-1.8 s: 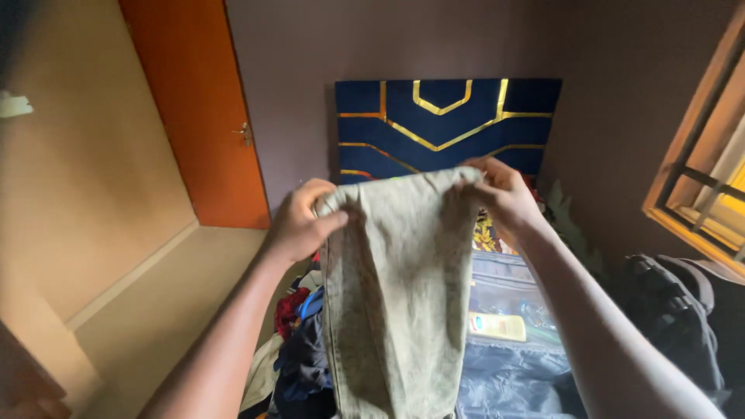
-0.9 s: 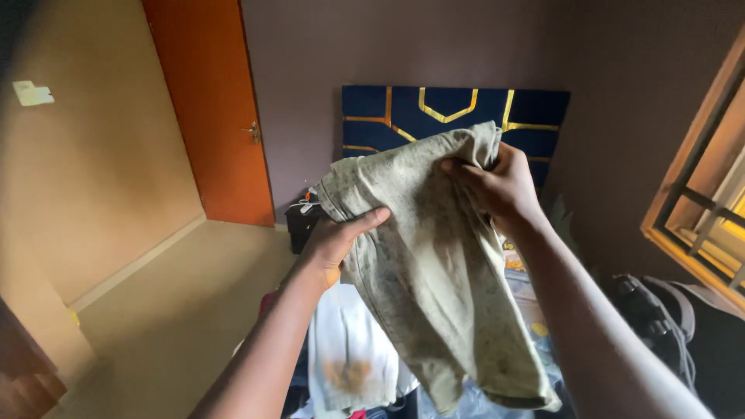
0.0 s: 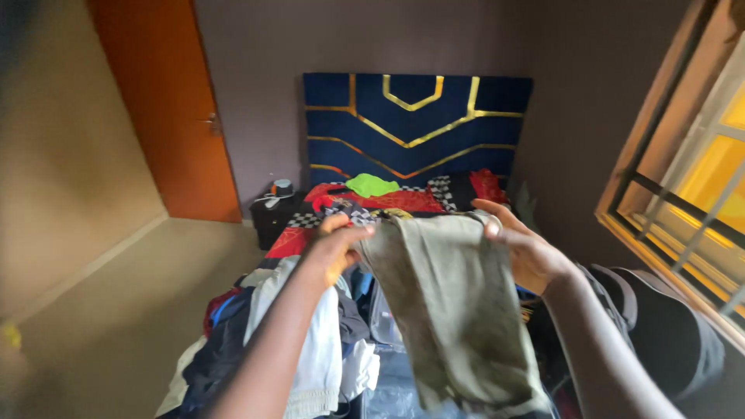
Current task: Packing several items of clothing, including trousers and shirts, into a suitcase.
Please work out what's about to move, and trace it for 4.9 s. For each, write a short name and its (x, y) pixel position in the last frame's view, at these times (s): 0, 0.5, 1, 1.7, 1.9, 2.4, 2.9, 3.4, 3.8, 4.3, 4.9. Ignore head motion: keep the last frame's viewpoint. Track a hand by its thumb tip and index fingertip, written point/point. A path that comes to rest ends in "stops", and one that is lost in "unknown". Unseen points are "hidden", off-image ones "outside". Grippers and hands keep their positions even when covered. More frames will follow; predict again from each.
khaki denim trousers: (456, 305) (457, 241) (487, 287) (505, 348) (474, 361) (482, 414) (484, 416) (491, 395) (499, 396) stops
left hand: (370, 230)/(350, 216) (386, 213)/(382, 190) (435, 234)/(442, 227) (512, 339)/(503, 328) (453, 363)/(459, 369) (440, 414)/outside outside outside/(477, 391) outside/(481, 395) outside outside
right hand: (489, 231)/(474, 202) (486, 211)/(499, 192) (527, 216)/(547, 201) (493, 354)/(508, 319) (498, 390)/(492, 383) outside outside outside/(512, 416) outside/(515, 407) outside/(518, 413) outside

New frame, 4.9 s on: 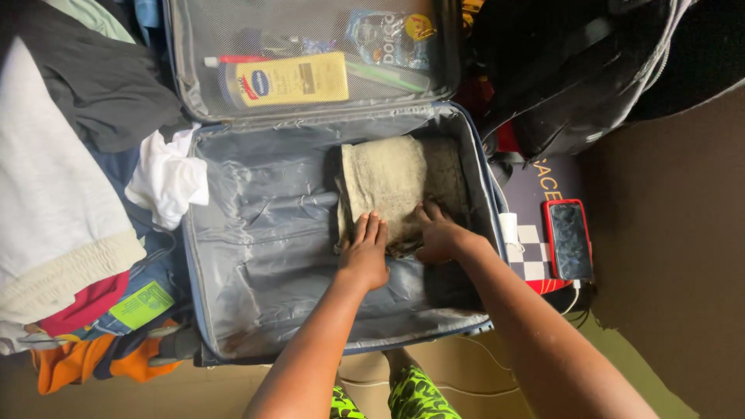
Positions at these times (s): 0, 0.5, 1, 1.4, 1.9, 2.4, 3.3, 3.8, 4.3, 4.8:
khaki denim trousers: (398, 189) (403, 196) (372, 215) stops
light grey sweatpants: (56, 198) (56, 198) (56, 198) (56, 198) outside outside hidden hidden hidden hidden
left hand: (386, 268)/(382, 220) (385, 277)/(379, 228) (347, 272)/(350, 240) (158, 189)/(159, 164) outside outside unknown
right hand: (419, 259)/(420, 204) (414, 265)/(421, 208) (398, 252)/(402, 222) (281, 173)/(290, 154) (9, 205)/(39, 190) outside unknown

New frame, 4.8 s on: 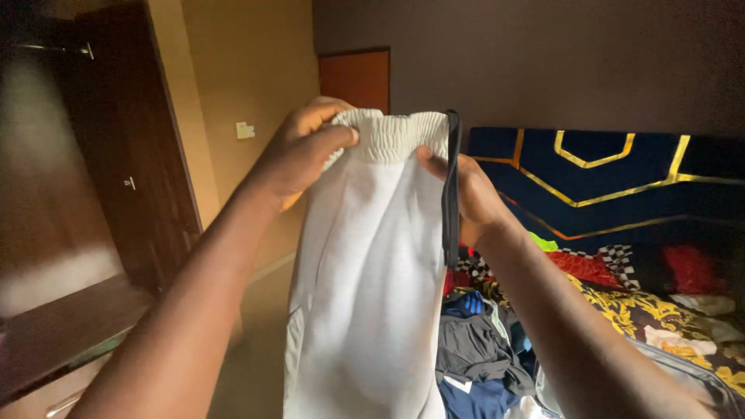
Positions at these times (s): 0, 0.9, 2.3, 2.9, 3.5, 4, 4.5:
light grey sweatpants: (372, 274) (416, 265) (447, 311) (455, 317) (481, 343) (456, 327) (488, 331)
left hand: (351, 135)/(362, 125) (386, 172)/(373, 154) (418, 203)/(424, 201) (425, 253)/(417, 249) (485, 298)/(475, 210) (461, 264)/(478, 249) (389, 240)/(388, 263)
right hand: (423, 150)/(403, 162) (493, 154)/(482, 176) (484, 253)/(500, 222) (510, 252)/(504, 248) (533, 244)/(521, 235) (515, 313)/(531, 248) (544, 253)/(550, 247)

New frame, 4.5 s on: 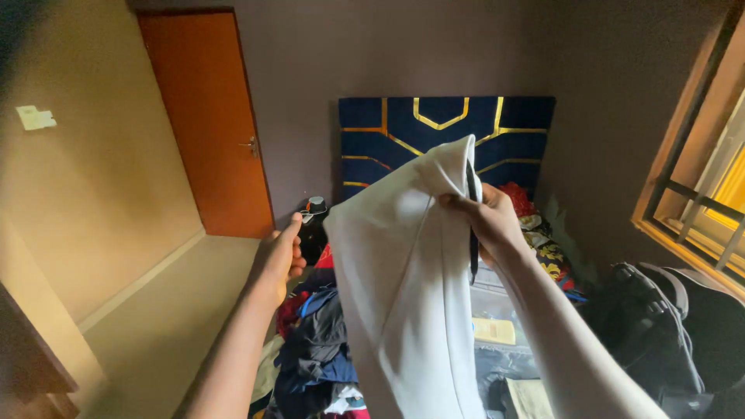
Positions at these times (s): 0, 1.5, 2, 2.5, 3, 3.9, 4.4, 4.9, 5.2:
light grey sweatpants: (407, 279) (541, 213) (561, 373) (484, 406) (477, 388) (468, 374) (470, 378) (470, 356) (470, 356)
dark grey collared shirt: (317, 332) (317, 332) (317, 332) (317, 332) (317, 332) (317, 332) (317, 332) (317, 332) (339, 332)
left hand: (297, 218)/(298, 242) (491, 199)/(498, 195) (513, 380)/(511, 390) outside outside/(442, 396) (472, 399)/(445, 380) (473, 408)/(447, 382) (437, 330)/(430, 320) (374, 298)/(370, 289)
right hand: (443, 203)/(444, 197) (533, 271)/(488, 263) (572, 370)/(559, 354) (502, 404)/(505, 403) (495, 396)/(502, 384) (472, 399)/(471, 379) (477, 410)/(475, 383) (477, 366)/(482, 365) (416, 305)/(419, 291)

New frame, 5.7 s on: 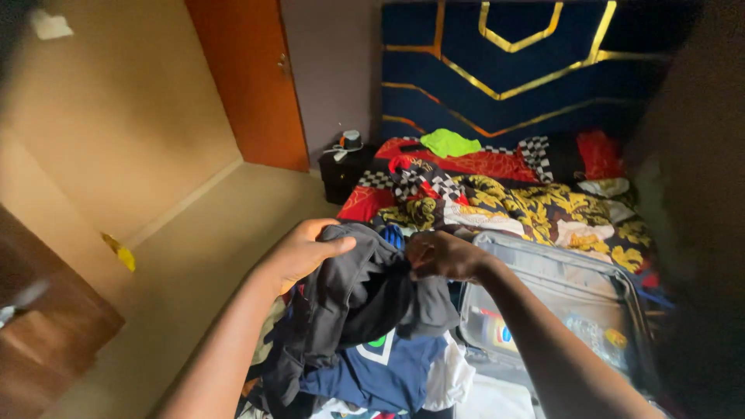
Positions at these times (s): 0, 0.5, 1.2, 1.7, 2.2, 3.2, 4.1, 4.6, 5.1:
dark grey collared shirt: (361, 297) (359, 267) (373, 282) (364, 314) (293, 372) (342, 298) (383, 343) (320, 335) (354, 307)
left hand: (353, 244)/(349, 233) (343, 306)/(321, 255) (282, 332)/(233, 202) (130, 362)/(150, 330) (295, 272)/(311, 231) (320, 356)/(347, 255) (354, 369)/(354, 242) (325, 253)/(305, 240) (279, 255)/(290, 233)
right hand: (411, 272)/(406, 250) (406, 157)/(392, 157) (572, 117)/(552, 107) (455, 157)/(445, 157) (322, 278)/(263, 242) (369, 127)/(355, 142) (433, 184)/(383, 194) (396, 283)/(393, 320) (437, 300)/(365, 299)

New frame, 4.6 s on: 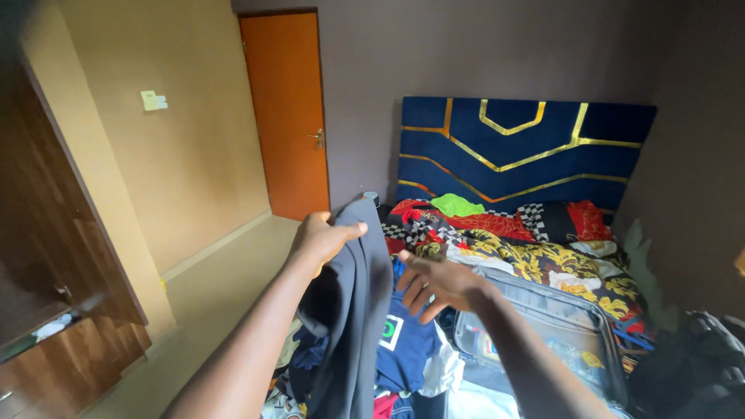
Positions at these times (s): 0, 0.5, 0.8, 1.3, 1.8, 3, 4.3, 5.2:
dark grey collared shirt: (349, 308) (375, 284) (375, 297) (400, 303) (458, 298) outside outside hidden
navy shirt with green and white logo: (402, 343) (402, 343) (402, 343) (402, 343) (402, 343) (402, 343) (402, 343) (352, 287)
left hand: (364, 229)/(350, 227) (342, 220)/(343, 217) (326, 283)/(307, 278) (407, 245)/(387, 249) (456, 273)/(428, 252) outside/(537, 400) outside (381, 363)/(367, 336)
right hand: (406, 250)/(403, 287) (432, 263)/(385, 268) (400, 260)/(402, 247) (401, 256)/(412, 243) (488, 286)/(474, 274) outside outside/(573, 405) (414, 319)/(417, 321)

